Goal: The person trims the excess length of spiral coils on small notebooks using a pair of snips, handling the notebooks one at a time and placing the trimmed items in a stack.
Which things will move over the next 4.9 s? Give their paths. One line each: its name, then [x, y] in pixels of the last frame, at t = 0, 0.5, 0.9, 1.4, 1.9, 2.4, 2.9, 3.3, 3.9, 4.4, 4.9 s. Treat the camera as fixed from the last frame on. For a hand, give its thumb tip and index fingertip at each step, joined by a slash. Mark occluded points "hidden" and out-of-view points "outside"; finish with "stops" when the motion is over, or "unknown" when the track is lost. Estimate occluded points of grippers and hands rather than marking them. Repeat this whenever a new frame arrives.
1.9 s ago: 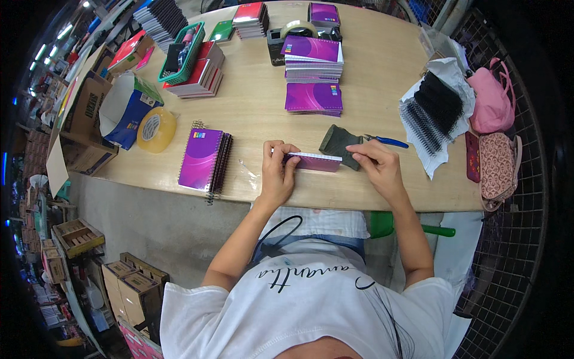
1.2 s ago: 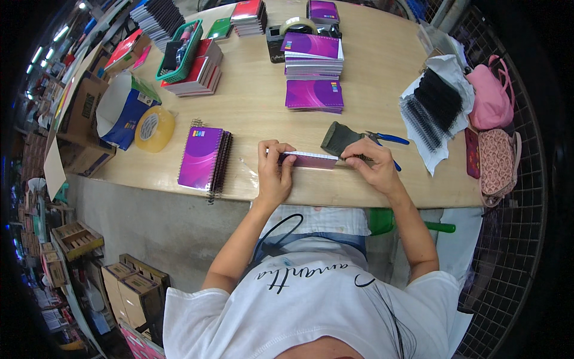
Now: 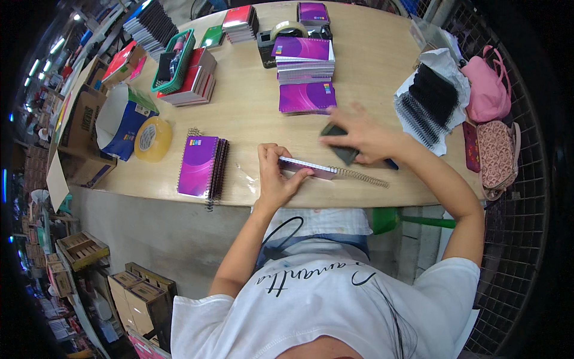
blue-handled snips: [390, 162] [390, 162] [390, 162] [390, 162] [390, 162] [356, 141] [342, 133] [361, 133] [380, 144] stops
dark green rubber pad: [340, 144] [345, 154] [328, 155] [326, 153] [313, 147] stops
small purple notebook: [307, 169] [312, 169] [316, 171] [317, 172] [315, 171] [316, 176] [312, 183] [260, 160] [198, 163] stops
small purple notebook: [307, 96] [307, 96] [307, 96] [307, 96] [307, 96] [307, 96] [307, 96] [307, 96] [307, 96] [314, 101] [327, 81]
black spiral coil: [359, 176] [351, 186] [347, 179] [335, 171] [324, 165] [328, 166] [326, 173] [256, 137] hidden hidden hidden
left hand: [312, 171]/[289, 155] [317, 174]/[292, 155] [320, 176]/[296, 154] [293, 162]/[279, 139] [290, 163]/[273, 137] [294, 161]/[272, 126] [296, 166]/[274, 130] [234, 168]/[223, 147] [185, 182]/[171, 172] [327, 105]/[341, 105] [307, 77]/[336, 57]
right hand: [358, 154]/[325, 142] [340, 157]/[334, 158] [325, 157]/[325, 153] [316, 155]/[319, 152] [339, 145]/[341, 124] [355, 146]/[355, 124] [328, 153]/[321, 143] [356, 144]/[357, 128] [337, 171]/[334, 146] [405, 128]/[408, 120] [423, 118]/[423, 113]

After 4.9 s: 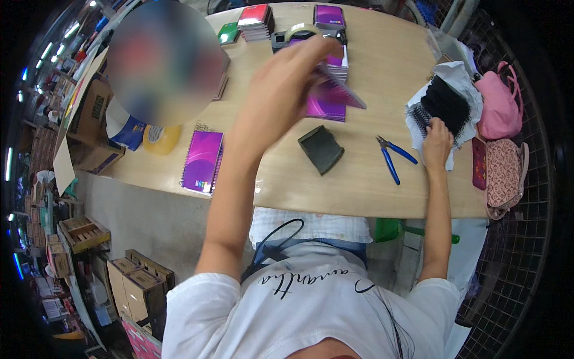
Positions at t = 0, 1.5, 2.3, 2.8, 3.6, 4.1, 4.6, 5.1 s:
blue-handled snips: [390, 153] [390, 153] [390, 153] [390, 153] [390, 153] [390, 153] [366, 152] [316, 171]
dark green rubber pad: [321, 149] [321, 149] [329, 141] [330, 177] [317, 164] [315, 157] [311, 165] [311, 165]
small purple notebook: [334, 88] [294, 177] [295, 180] [302, 180] [309, 182] [308, 182] [306, 187] [306, 198]
black spiral coil: [425, 124] [330, 175] [348, 182] [343, 189] [326, 180] [317, 174] [322, 176] [324, 186]
left hand: [313, 84]/[342, 65] [292, 175]/[280, 169] [305, 182]/[279, 169] [312, 183]/[286, 165] [289, 171]/[279, 147] [290, 171]/[274, 141] [294, 170]/[278, 132] [298, 176]/[275, 128]
right hand: [430, 128]/[431, 123] [327, 176]/[326, 168] [332, 163]/[321, 145] [329, 170]/[326, 168] [315, 163]/[311, 160] [329, 153]/[332, 131] [367, 160]/[372, 138] [330, 169]/[324, 157]

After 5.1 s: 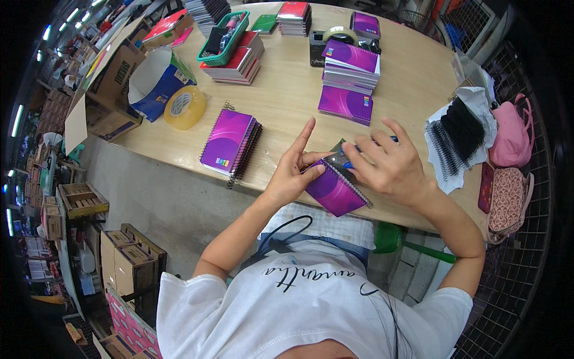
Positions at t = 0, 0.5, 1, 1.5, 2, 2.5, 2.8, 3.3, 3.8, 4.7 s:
blue-handled snips: [354, 161] [399, 156] [400, 159] stops
dark green rubber pad: [340, 151] [340, 151] [340, 151] [340, 151] [340, 151] [340, 151] [340, 151] [340, 151] [340, 151] [368, 182]
small purple notebook: [335, 188] [223, 160] [228, 144] [230, 132] stops
small purple notebook: [345, 103] [345, 103] [345, 103] [349, 110] [356, 95] [316, 175] [322, 178] [321, 180] [322, 180] [333, 181]
black spiral coil: [347, 182] [243, 159] [244, 150] hidden hidden hidden hidden hidden hidden hidden
black spiral coil: hidden hidden hidden hidden [441, 139] [391, 167] [366, 181] [366, 189] [359, 189] [370, 199]
left hand: [324, 168]/[310, 119] [232, 116]/[239, 112] [252, 120]/[264, 115] [358, 115]/[372, 116] [368, 87]/[382, 81] [297, 168]/[305, 157] [317, 175]/[309, 166] [318, 180]/[308, 172] [318, 181]/[309, 172] [339, 185]/[322, 165]
right hand: [358, 165]/[355, 153] [395, 163]/[399, 150] [399, 167]/[407, 152] [432, 152]/[438, 143] [445, 144]/[448, 142] [391, 170]/[386, 160] [364, 181]/[360, 173] [360, 191]/[357, 184] [348, 191]/[351, 183] [378, 173]/[366, 174]

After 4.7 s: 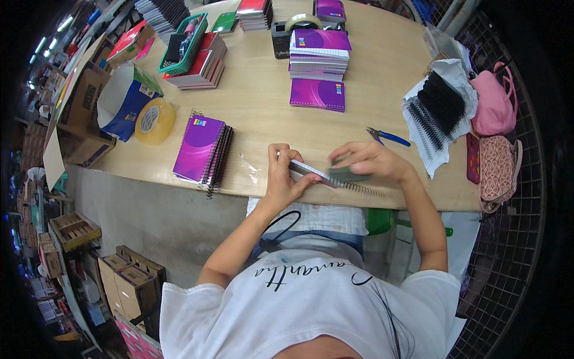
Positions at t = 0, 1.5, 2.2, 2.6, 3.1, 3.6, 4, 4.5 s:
blue-handled snips: [383, 137] [383, 137] [360, 138] [351, 135] [376, 126] [388, 136] stops
dark green rubber pad: [348, 171] [316, 145] [314, 149] stops
small purple notebook: [312, 174] [325, 169] [321, 174] [320, 178] [238, 139] [200, 147] stops
purple notebook cover sheet: [323, 39] [323, 39] [323, 39] [323, 39] [323, 39] [323, 39] [218, 100] [339, 36]
black spiral coil: [353, 187] [332, 168] [333, 161] [335, 167] [227, 115] hidden hidden hidden
left hand: [320, 177]/[299, 159] [302, 156]/[289, 126] [304, 155]/[285, 118] [305, 157]/[286, 119] [210, 145]/[201, 128] [179, 164]/[169, 156] [263, 167]/[252, 150] [285, 94]/[281, 81]
right hand: [357, 161]/[345, 162] [325, 143]/[318, 134] [360, 146]/[361, 122] [339, 148]/[333, 131] [370, 136]/[375, 123] [348, 126]/[351, 111] [229, 92]/[243, 67] [306, 29]/[306, 27]

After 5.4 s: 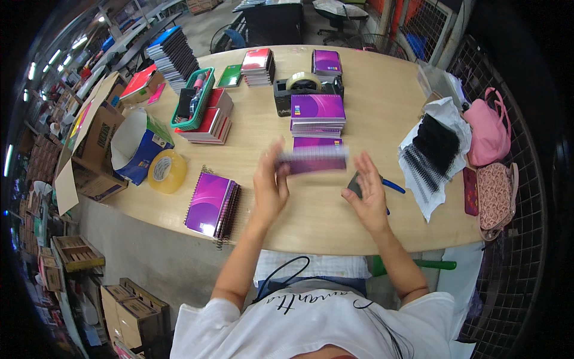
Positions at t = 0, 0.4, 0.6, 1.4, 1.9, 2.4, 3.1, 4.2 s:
dark green rubber pad: [356, 186] [364, 186] [364, 186] [364, 186] [364, 186] [364, 186] [339, 209] [326, 200]
small purple notebook: [312, 161] [315, 200] [319, 199] [313, 202] [312, 203] [314, 204] [317, 208] [327, 217]
black spiral coil: hidden hidden [414, 159] [356, 202] [348, 207] [349, 207] [357, 225] [335, 215]
left hand: [280, 165]/[281, 139] [304, 202]/[305, 190] [315, 202]/[309, 195] [315, 203]/[302, 196] [315, 203]/[302, 195] [316, 204]/[303, 196] [326, 214]/[302, 196] [307, 205]/[296, 180]
right hand: [337, 194]/[354, 158] [411, 168]/[417, 158] [411, 164]/[416, 159] [352, 203]/[349, 197] [346, 211]/[346, 203] [337, 213]/[342, 206] [350, 209]/[337, 204] [330, 199]/[325, 196]

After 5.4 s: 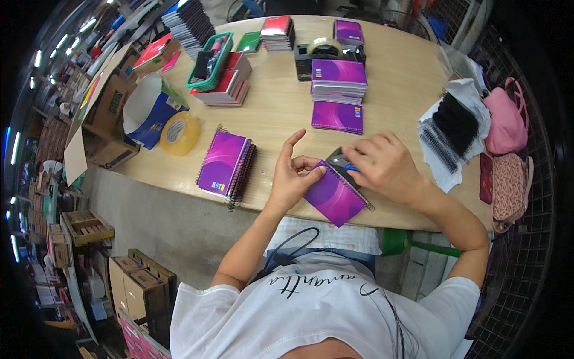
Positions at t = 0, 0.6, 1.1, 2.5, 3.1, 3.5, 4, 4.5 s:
blue-handled snips: [348, 164] [392, 162] [400, 161] stops
small purple notebook: [335, 194] [229, 168] [227, 163] [218, 161] stops
small purple notebook: [337, 117] [337, 117] [337, 117] [345, 129] [320, 168] stops
black spiral coil: [350, 187] [242, 175] hidden hidden hidden hidden hidden hidden
black spiral coil: hidden hidden hidden [438, 142] [361, 166] [357, 170] stops
left hand: [325, 169]/[305, 132] [245, 140]/[252, 138] [194, 133]/[222, 134] [312, 124]/[342, 92] [320, 168]/[312, 160] [320, 166]/[311, 159] [329, 167]/[312, 159] [331, 170]/[313, 161]
right hand: [357, 172]/[352, 156] [391, 167]/[394, 151] [244, 144]/[266, 136] [445, 146]/[446, 137] [362, 164]/[359, 159] [356, 171]/[356, 167] [355, 172]/[356, 164] [352, 175]/[352, 164]

